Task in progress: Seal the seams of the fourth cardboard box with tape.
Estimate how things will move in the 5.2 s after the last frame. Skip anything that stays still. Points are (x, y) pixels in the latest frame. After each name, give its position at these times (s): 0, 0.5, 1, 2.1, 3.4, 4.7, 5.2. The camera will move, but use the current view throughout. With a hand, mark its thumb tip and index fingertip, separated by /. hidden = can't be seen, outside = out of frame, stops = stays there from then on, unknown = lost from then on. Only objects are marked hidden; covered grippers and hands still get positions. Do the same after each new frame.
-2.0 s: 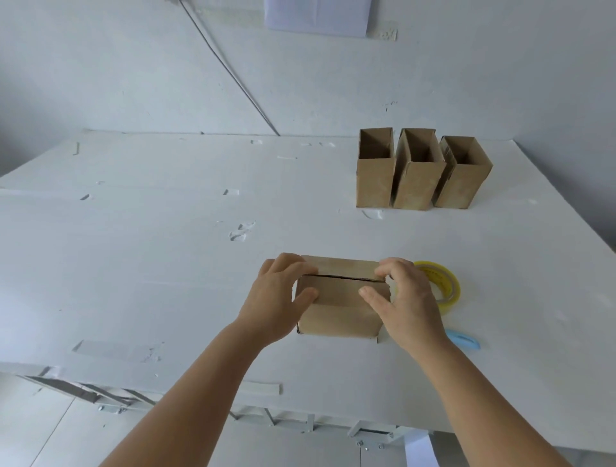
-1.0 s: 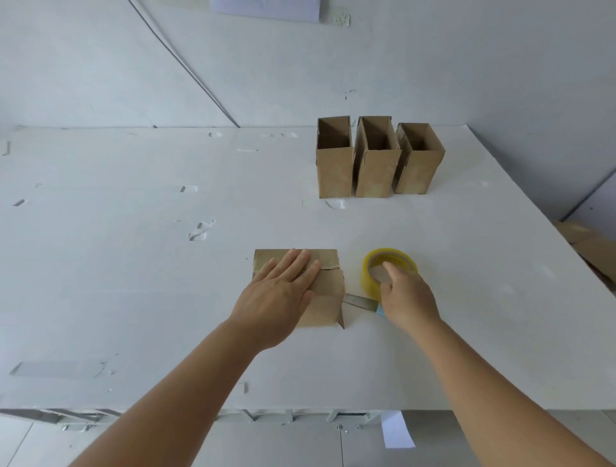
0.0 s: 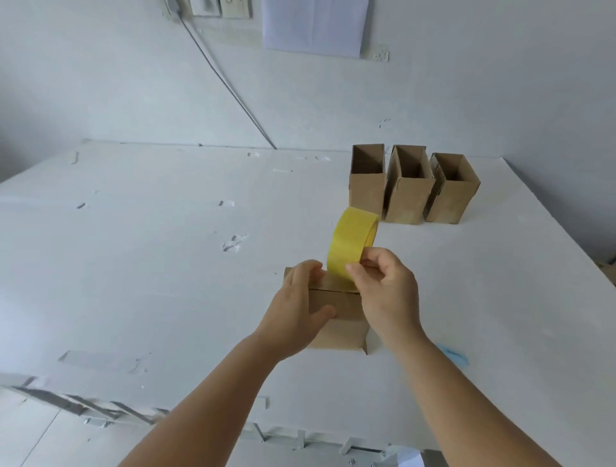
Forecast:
yellow roll of packing tape: (352, 243) (339, 245) (334, 244) (328, 252) (329, 260) (338, 256) (334, 248)
left hand: (329, 307)/(322, 266) (313, 272)/(319, 261) (306, 264)/(308, 278) (295, 271)/(289, 272) (270, 267)/(274, 261) (305, 283)/(302, 276) (294, 268)/(302, 266)
right hand: (349, 261)/(352, 255) (325, 275)/(333, 271) (318, 273)/(331, 273) (347, 256)/(363, 226) (342, 263)/(358, 232) (372, 256)/(369, 236) (360, 258)/(369, 232)

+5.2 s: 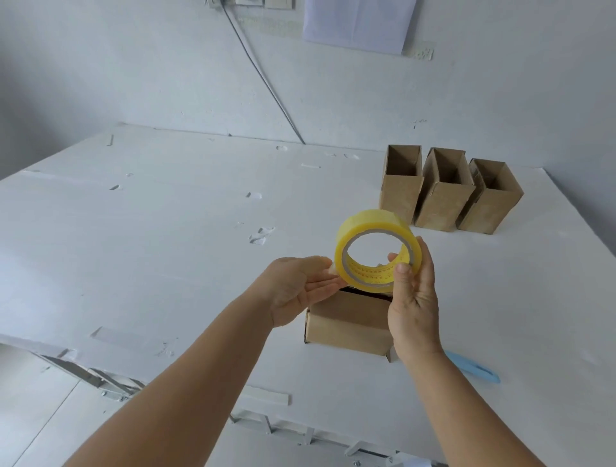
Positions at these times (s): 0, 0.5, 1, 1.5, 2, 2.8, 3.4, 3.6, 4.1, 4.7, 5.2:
brown cardboard box with folded flaps: (349, 318) (349, 318) (349, 318) (349, 318) (345, 313) (345, 316) (350, 304) (349, 303) (352, 303) (349, 298) (344, 294)
yellow roll of packing tape: (377, 251) (363, 257) (371, 263) (365, 266) (361, 264) (362, 267) (395, 267) (417, 273) (432, 299) (423, 307) (431, 318)
left hand: (331, 267)/(338, 265) (330, 275)/(331, 279) (284, 264)/(291, 272) (292, 268)/(294, 287) (305, 270)/(299, 282) (355, 335)/(322, 250) (350, 316)/(343, 249) (348, 314)/(341, 248) (349, 314)/(343, 250) (395, 336)/(397, 260) (398, 325)/(399, 266)
right hand: (402, 263)/(410, 237) (377, 267)/(392, 236) (392, 270)/(405, 236) (385, 273)/(397, 239) (382, 272)/(394, 238) (378, 274)/(392, 240) (407, 247)/(401, 245) (427, 229)/(415, 247) (426, 260)/(432, 282) (414, 269)/(425, 290) (412, 299)/(414, 303)

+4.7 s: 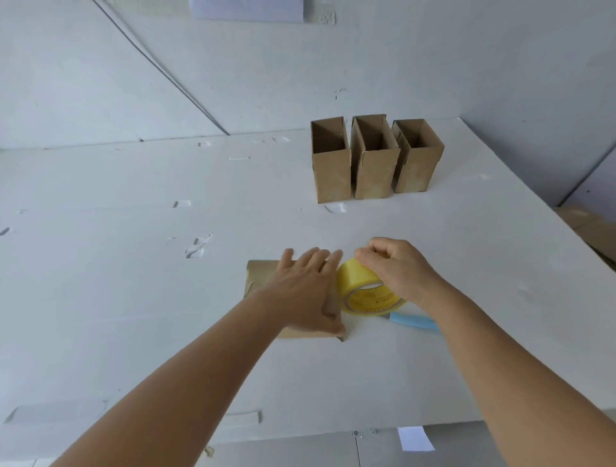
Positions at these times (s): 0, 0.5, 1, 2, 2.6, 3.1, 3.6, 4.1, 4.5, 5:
brown cardboard box with folded flaps: (294, 299) (288, 296) (305, 308) (320, 318) (320, 318) (320, 318) (320, 318) (331, 336) (331, 346) (318, 348)
yellow roll of packing tape: (371, 286) (382, 292) (386, 290) (390, 257) (390, 260) (390, 257) (395, 251) (396, 245) (369, 228) (317, 237)
knife with light blue handle: (406, 320) (406, 320) (406, 320) (398, 315) (417, 323) (434, 309) (389, 315) (411, 336) stops
left hand: (350, 321)/(338, 243) (351, 309)/(342, 248) (350, 276)/(354, 261) (366, 269)/(371, 262) (365, 266)/(374, 259) (373, 264)/(374, 255) (371, 274)/(376, 260) (377, 266)/(379, 251) (369, 249)/(361, 241) (316, 269)/(315, 255)
right hand: (354, 249)/(370, 268) (361, 279)/(364, 281) (364, 279)/(366, 275) (389, 317)/(383, 302) (417, 313)/(427, 328) (403, 283)/(405, 282) (396, 303)/(399, 313) (353, 286)/(347, 291) (358, 292)/(353, 304) (353, 305)/(350, 314)

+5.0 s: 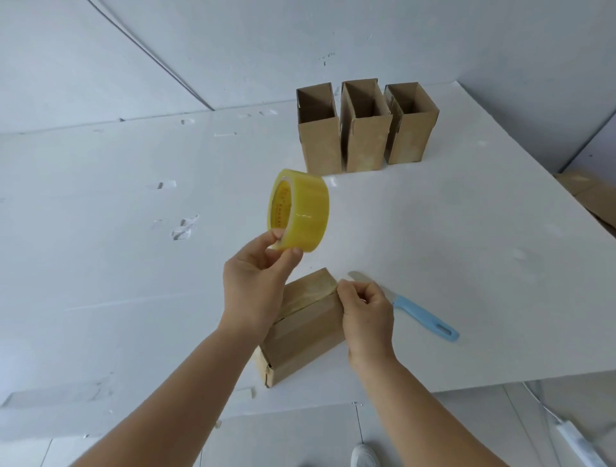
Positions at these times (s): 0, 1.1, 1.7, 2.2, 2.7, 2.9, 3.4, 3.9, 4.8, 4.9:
brown cardboard box with folded flaps: (303, 325) (270, 346) (284, 324) (288, 319) stops
yellow roll of packing tape: (298, 211) (255, 237) (237, 238) (280, 197) (306, 209) (317, 210) (323, 209) (346, 222) (380, 209) (379, 208)
left hand: (298, 245)/(296, 230) (257, 271)/(257, 261) (251, 269)/(246, 257) (259, 237)/(269, 218) (273, 234)/(281, 239) (284, 239)/(285, 249) (281, 233)/(282, 249) (241, 228)/(239, 246) (278, 199)/(283, 230) (289, 206)/(297, 235)
right hand: (341, 281)/(339, 290) (314, 302)/(303, 287) (289, 252)/(284, 274) (294, 185)/(298, 171) (327, 194)/(314, 161) (336, 188)/(323, 159) (340, 190)/(334, 161) (341, 180)/(334, 183) (416, 157)/(396, 172) (417, 155)/(397, 171)

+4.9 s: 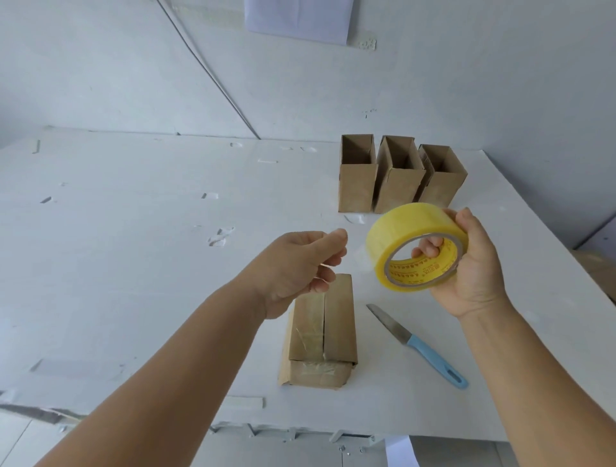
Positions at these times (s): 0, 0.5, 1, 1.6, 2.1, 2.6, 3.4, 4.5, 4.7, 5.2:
yellow roll of packing tape: (417, 246) (409, 245) (415, 238) (413, 232) (407, 230) (405, 234) (393, 269) (398, 304) (398, 304) (372, 336)
left hand: (343, 231)/(346, 256) (353, 245)/(344, 269) (326, 265)/(331, 280) (335, 239)/(332, 255) (315, 249)/(338, 243) (348, 249)/(351, 255) (278, 256)/(284, 260) (272, 276)/(272, 283) (271, 278)/(272, 285) (288, 301)/(295, 312)
right hand: (456, 208)/(438, 218) (458, 208)/(428, 211) (466, 203)/(437, 212) (458, 194)/(435, 203) (450, 194)/(428, 202) (447, 195)/(426, 203) (379, 243)/(381, 242) (378, 269)/(377, 282) (377, 269)/(377, 282) (356, 295)/(353, 303)

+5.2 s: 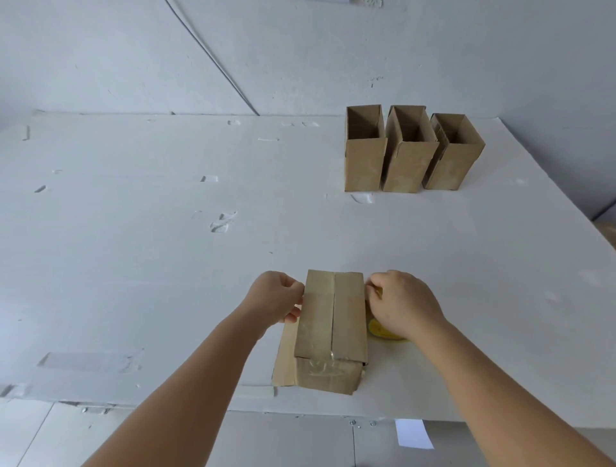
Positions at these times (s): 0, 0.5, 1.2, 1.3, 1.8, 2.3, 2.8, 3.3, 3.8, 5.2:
brown cardboard box with folded flaps: (327, 329) (332, 327) (319, 341) (317, 343) (308, 350) (303, 341) (306, 350) (306, 345) (322, 345) (320, 367)
yellow roll of packing tape: (385, 323) (378, 316) (375, 306) (379, 302) (376, 300) (376, 291) (365, 284) (371, 289) (364, 277) (377, 301)
left hand: (296, 288)/(304, 299) (278, 262)/(293, 247) (364, 307)/(349, 255) (360, 307)/(342, 259) (372, 318)/(337, 275) (356, 272)/(354, 270) (341, 265)/(338, 249) (347, 269)/(346, 254) (347, 241)/(340, 247) (353, 305)/(377, 302)
right hand: (367, 280)/(365, 289) (367, 278)/(366, 286) (365, 269)/(384, 293) (363, 267)/(384, 288) (361, 273)/(371, 276) (376, 258)/(377, 272) (360, 253)/(372, 269) (361, 263)/(375, 271) (363, 252)/(372, 261) (366, 265)/(380, 282)

